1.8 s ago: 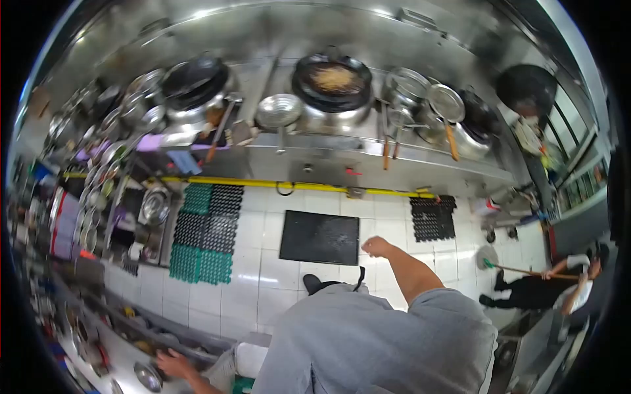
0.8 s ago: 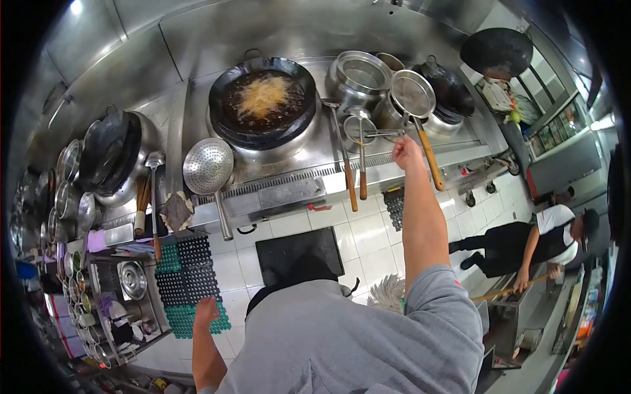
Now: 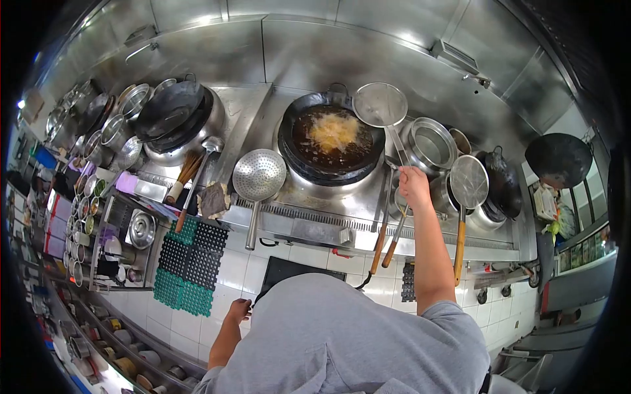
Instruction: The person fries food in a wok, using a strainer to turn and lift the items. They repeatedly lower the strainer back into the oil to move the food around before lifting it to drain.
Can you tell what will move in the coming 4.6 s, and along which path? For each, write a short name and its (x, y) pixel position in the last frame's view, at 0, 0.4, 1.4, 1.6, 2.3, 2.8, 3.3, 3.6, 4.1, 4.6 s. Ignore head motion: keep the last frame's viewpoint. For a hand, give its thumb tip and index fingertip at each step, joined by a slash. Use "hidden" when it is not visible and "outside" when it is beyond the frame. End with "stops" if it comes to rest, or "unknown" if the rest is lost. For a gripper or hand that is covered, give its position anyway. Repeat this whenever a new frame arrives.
wire mesh strainer with metal handle: (381, 105) (374, 79) (354, 132) (352, 137) (334, 139) (358, 124) (347, 117) (347, 122) (347, 122) (327, 132)
batch of golden fried food pieces: (333, 132) (333, 132) (322, 135) (322, 139) (309, 139) (328, 132) (317, 131) (317, 135) (314, 140) (319, 146)
right hand: (406, 169)/(401, 171) (386, 161)/(380, 162) (373, 175)/(373, 179) (377, 176)/(379, 179) (371, 180)/(369, 183) (378, 173)/(377, 177) (388, 176)/(389, 175) (394, 184)/(395, 183) (400, 185)/(402, 186) (391, 174)/(389, 171)

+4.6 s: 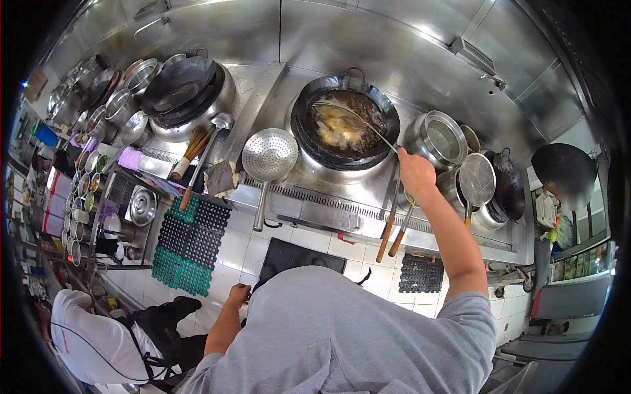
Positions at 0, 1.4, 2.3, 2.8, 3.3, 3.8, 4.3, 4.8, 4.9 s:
wire mesh strainer with metal handle: (341, 116) (363, 116) (337, 118) (352, 115) (382, 104) (358, 116) (376, 107) (359, 113) (359, 105)
batch of golden fried food pieces: (340, 129) (329, 122) (337, 126) (326, 126) (339, 117) (333, 115) (339, 118) (328, 122) (331, 121)
right hand: (410, 164)/(408, 160) (397, 167)/(394, 169) (400, 168)/(399, 165) (400, 163)/(396, 166) (425, 154)/(424, 152) (384, 159)/(380, 160) (403, 160)/(399, 161) (413, 169)/(412, 164) (418, 166)/(416, 160)

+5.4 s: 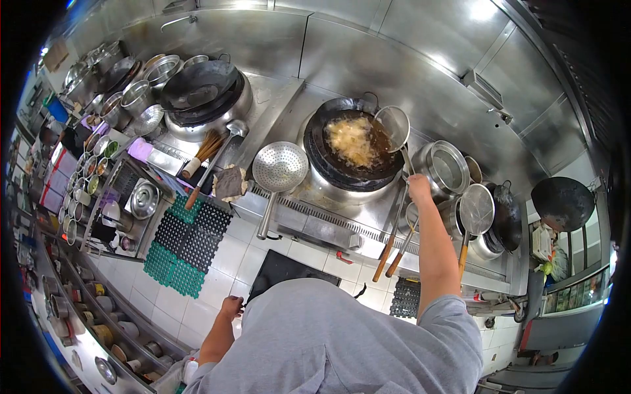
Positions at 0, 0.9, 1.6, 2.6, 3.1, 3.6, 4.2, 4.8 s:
wire mesh strainer with metal handle: (391, 129) (361, 138) (372, 124) (389, 143) (360, 142) (377, 135) (365, 128) (393, 140)
right hand: (409, 179)/(408, 179) (387, 186)/(384, 187) (399, 179)/(398, 181) (409, 191)/(408, 192) (380, 188)/(377, 190) (394, 187)/(390, 188) (401, 186)/(401, 183) (418, 187)/(417, 190)

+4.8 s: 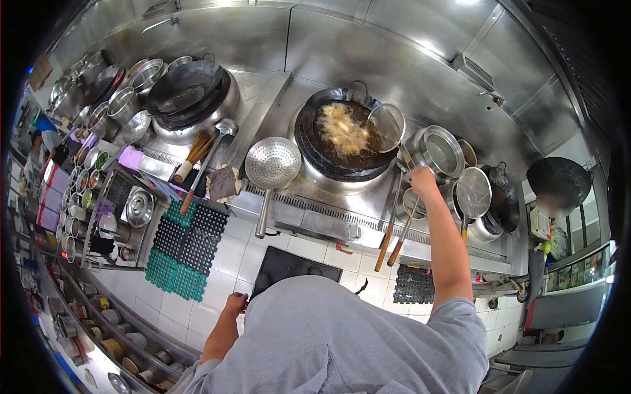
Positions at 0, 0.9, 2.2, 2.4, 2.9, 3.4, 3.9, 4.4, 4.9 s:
wire mesh strainer with metal handle: (385, 128) (356, 126) (356, 118) (355, 119) (378, 111) (370, 128) (350, 132) (375, 124) (363, 113)
right hand: (414, 174)/(413, 177) (372, 169)/(370, 171) (407, 181)/(407, 179) (405, 185)/(404, 182) (417, 171)/(415, 167) (387, 175)/(384, 177) (376, 178)/(373, 179) (398, 171)/(394, 175) (405, 168)/(404, 167)

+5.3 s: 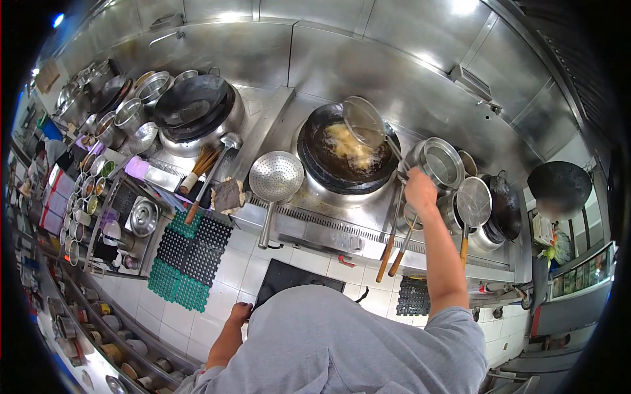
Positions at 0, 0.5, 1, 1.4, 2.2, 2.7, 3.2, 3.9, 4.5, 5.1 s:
wire mesh strainer with metal handle: (364, 122) (382, 151) (355, 143) (351, 141) (368, 134) (362, 128) (375, 128) (354, 134) (357, 129) (345, 140)
batch of golden fried food pieces: (351, 147) (351, 147) (340, 135) (334, 135) (346, 138) (342, 142) (342, 142) (335, 146) (336, 155) (350, 147)
right hand: (414, 180)/(412, 176) (404, 193)/(402, 197) (362, 183)/(365, 186) (373, 181)/(371, 183) (398, 181)/(398, 182) (407, 182)/(407, 181) (399, 173)/(398, 174) (390, 180)/(387, 184) (407, 188)/(406, 185) (395, 199)/(394, 196)

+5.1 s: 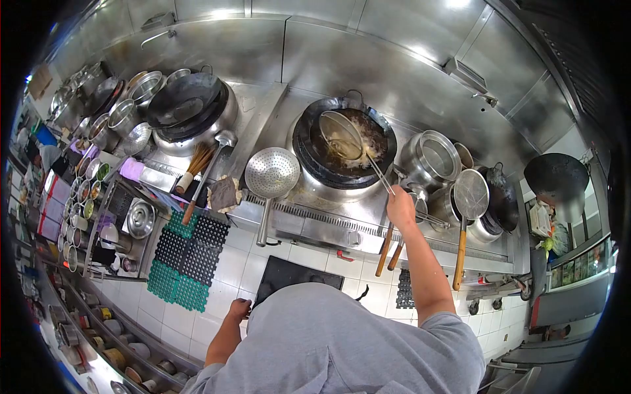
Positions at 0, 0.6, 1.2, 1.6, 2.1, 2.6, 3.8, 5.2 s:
wire mesh strainer with metal handle: (341, 135) (380, 141) (349, 139) (363, 127) (357, 119) (375, 99) (438, 156) (438, 156)
batch of golden fried food pieces: (346, 142) (345, 145) (331, 137) (339, 137) stops
left hand: (251, 301)/(251, 303) (252, 305)/(252, 308) (251, 305)/(250, 308) (253, 306)/(252, 308) (252, 305)/(251, 307) (253, 303)/(252, 305) (272, 281)/(269, 286) (279, 333)/(281, 336)
right hand: (393, 193)/(392, 190) (407, 182)/(407, 186) (372, 179)/(371, 180) (387, 175)/(384, 178) (395, 173)/(395, 172) (408, 179)/(406, 178) (456, 231)/(452, 232) (341, 272)/(351, 257)

